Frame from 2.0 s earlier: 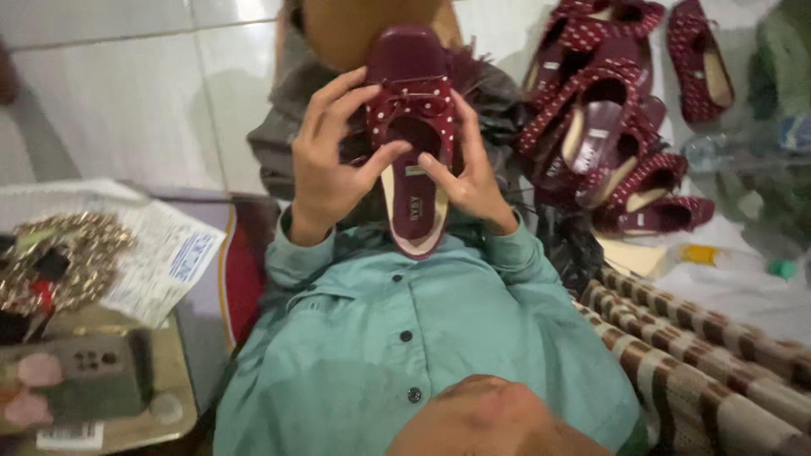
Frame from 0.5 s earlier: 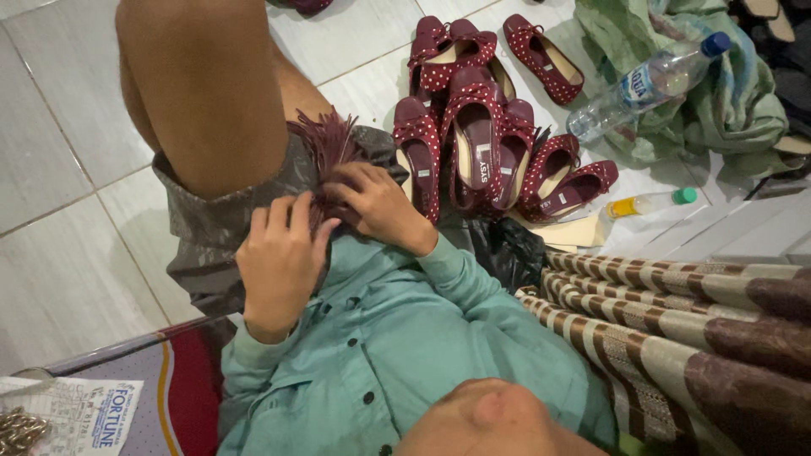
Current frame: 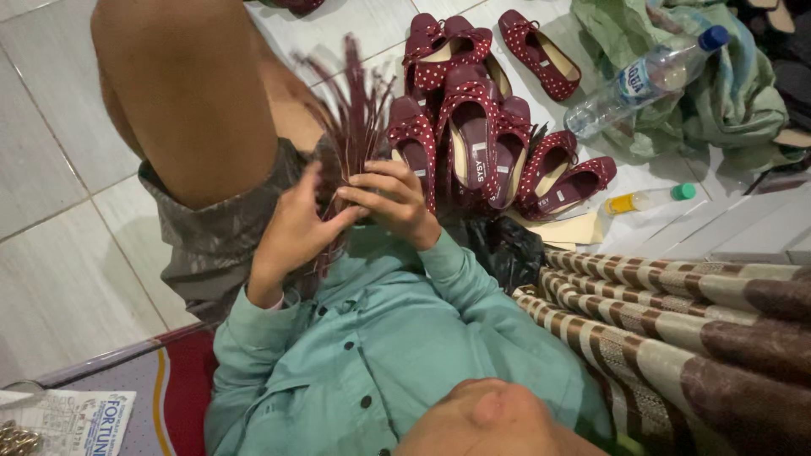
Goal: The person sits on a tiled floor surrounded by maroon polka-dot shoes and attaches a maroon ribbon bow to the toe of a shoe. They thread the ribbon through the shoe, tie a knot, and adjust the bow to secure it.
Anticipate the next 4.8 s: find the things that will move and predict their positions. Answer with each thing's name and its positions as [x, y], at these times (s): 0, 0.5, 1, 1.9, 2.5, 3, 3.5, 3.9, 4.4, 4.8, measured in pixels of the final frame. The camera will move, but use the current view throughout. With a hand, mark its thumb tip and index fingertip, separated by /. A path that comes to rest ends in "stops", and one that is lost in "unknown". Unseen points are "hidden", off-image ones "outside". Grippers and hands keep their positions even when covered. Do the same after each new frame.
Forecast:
bundle of maroon ribbons: [351, 146] [365, 134] [372, 138] [352, 124] [275, 114] [319, 115] [307, 122] [313, 132] [308, 138] [295, 123]
single maroon ribbon: hidden hidden [425, 122] [408, 118] hidden hidden outside outside outside outside
left hand: [362, 212]/[327, 162] [365, 201]/[356, 169] [369, 197]/[358, 172] [352, 185]/[334, 160] [299, 161]/[279, 153] [325, 171]/[310, 154] [294, 168]/[286, 149] [292, 172]/[288, 152] [287, 173]/[283, 158] [273, 164]/[268, 150]
right hand: [348, 206]/[345, 189] [400, 144]/[399, 116] [411, 133]/[402, 139] [392, 122]/[387, 129] unknown

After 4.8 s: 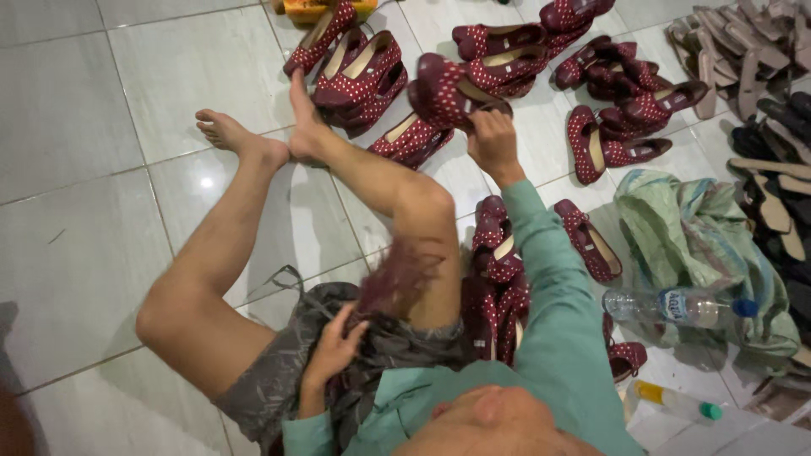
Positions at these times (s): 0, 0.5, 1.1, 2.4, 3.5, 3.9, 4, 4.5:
bundle of maroon ribbons: [390, 281] [286, 232] [304, 192] [304, 192] [304, 192] [304, 192] [304, 192] hidden
single maroon ribbon: [452, 68] [517, 99] [419, 125] hidden hidden hidden hidden [584, 440]
maroon polka-dot flat shoe: [444, 106] [438, 72] [365, 72] [444, 424] outside outside [496, 444] [495, 434]
maroon polka-dot flat shoe: [461, 89] [471, 55] [399, 52] [701, 342] [593, 386] outside stops
left hand: [366, 323]/[360, 303] [311, 242]/[297, 238] [346, 178]/[319, 146] outside/[428, 429] outside outside outside/[488, 452] outside/[499, 430]
right hand: [470, 130]/[471, 119] [465, 110]/[477, 101] [393, 119]/[408, 107] [661, 321]/[674, 331] [565, 396]/[576, 384] [631, 436]/[628, 396] outside/[648, 416] [583, 440]/[597, 421]

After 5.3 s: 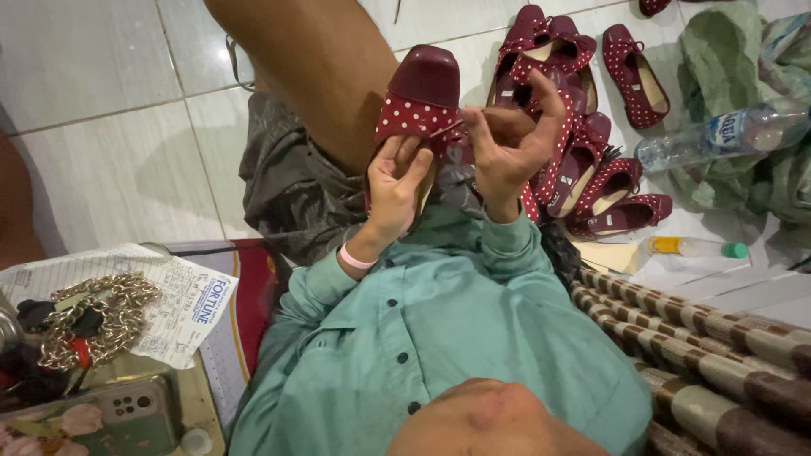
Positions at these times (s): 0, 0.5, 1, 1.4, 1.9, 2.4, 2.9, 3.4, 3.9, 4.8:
single maroon ribbon: [454, 125] [496, 84] [494, 112] [501, 114] [482, 172] [486, 155] [467, 181] [462, 182] [463, 199] [470, 207]
maroon polka-dot flat shoe: [413, 129] [422, 131] [434, 138] [437, 140] [418, 152] [405, 137] [403, 136] [406, 137] [411, 141] [410, 147]
left hand: [427, 153]/[424, 127] [435, 146]/[437, 137] [444, 150]/[448, 145] [441, 145]/[444, 138] [429, 167]/[433, 164] [412, 162]/[417, 146] [420, 157]/[423, 146] [426, 158]/[427, 155] [426, 162]/[426, 155] [424, 164]/[424, 154]
right hand: [469, 107]/[531, 76] [468, 97]/[536, 63] [462, 120]/[486, 127] [457, 135]/[489, 120] [438, 160]/[453, 146] [449, 134]/[453, 129] [440, 138]/[445, 134] [441, 144]/[444, 139] [438, 148]/[447, 141] [447, 152]/[454, 142]

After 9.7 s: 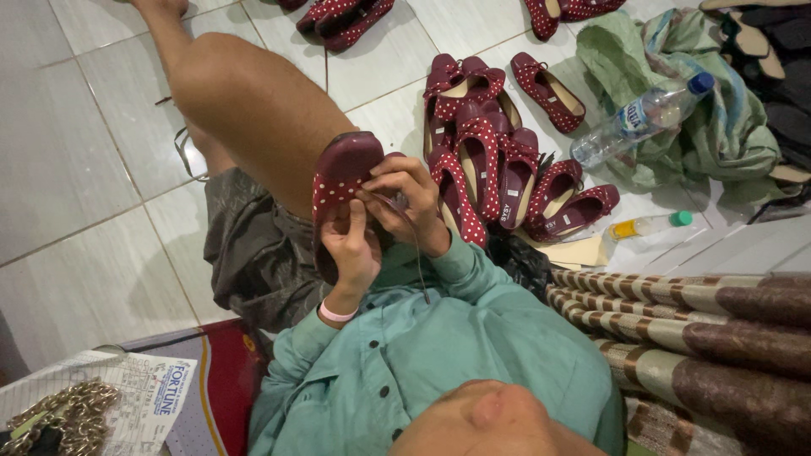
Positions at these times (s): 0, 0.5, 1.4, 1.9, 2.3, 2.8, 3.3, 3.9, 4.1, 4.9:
single maroon ribbon: [413, 228] [415, 230] [417, 228] [409, 186] [384, 178] [364, 166] [389, 201] [372, 162] [388, 149] [383, 148]
maroon polka-dot flat shoe: [342, 193] [344, 193] [343, 193] [343, 169] [330, 178] [337, 175] [334, 178] [334, 193] [340, 196] [339, 202]
left hand: [356, 204]/[350, 187] [355, 204]/[355, 187] [358, 201]/[356, 183] [358, 187]/[362, 177] [347, 187]/[350, 172] [353, 191]/[359, 178] [337, 205]/[347, 187] [338, 221]/[331, 201] [336, 201]/[337, 179] [342, 198]/[347, 185]
right hand: [361, 192]/[372, 182] [362, 193]/[374, 185] [363, 192]/[375, 183] [362, 171]/[365, 162] [339, 167]/[342, 157] [340, 179]/[350, 152] [356, 191]/[349, 180] [351, 187]/[356, 179] [350, 186]/[357, 178] [356, 193]/[367, 184]

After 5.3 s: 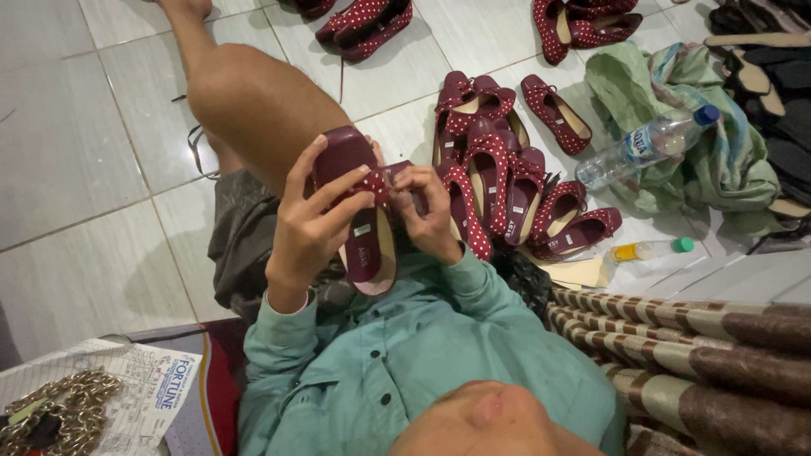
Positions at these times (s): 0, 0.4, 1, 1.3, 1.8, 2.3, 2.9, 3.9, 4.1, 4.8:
single maroon ribbon: [403, 177] [400, 161] [406, 193] [411, 191] [394, 208] [380, 228] [403, 203] [402, 195] [400, 190] [383, 229]
maroon polka-dot flat shoe: [357, 206] [358, 207] [355, 212] [344, 210] [355, 250] [345, 260] [366, 247] [338, 247] stops
left hand: [355, 205]/[366, 195] [363, 213]/[368, 204] [353, 193]/[356, 184] [339, 178]/[340, 171] [342, 217]/[344, 205] [331, 235]/[330, 227] [357, 212]/[357, 206] [351, 211]/[346, 206] stops
right hand: [399, 191]/[402, 183] [419, 175]/[414, 161] [440, 188]/[419, 195] [453, 200]/[436, 211] [430, 222]/[415, 232] [417, 242]/[402, 249] [445, 217]/[429, 227] [472, 235]/[459, 235] [464, 234]/[449, 229] [406, 227]/[394, 222]

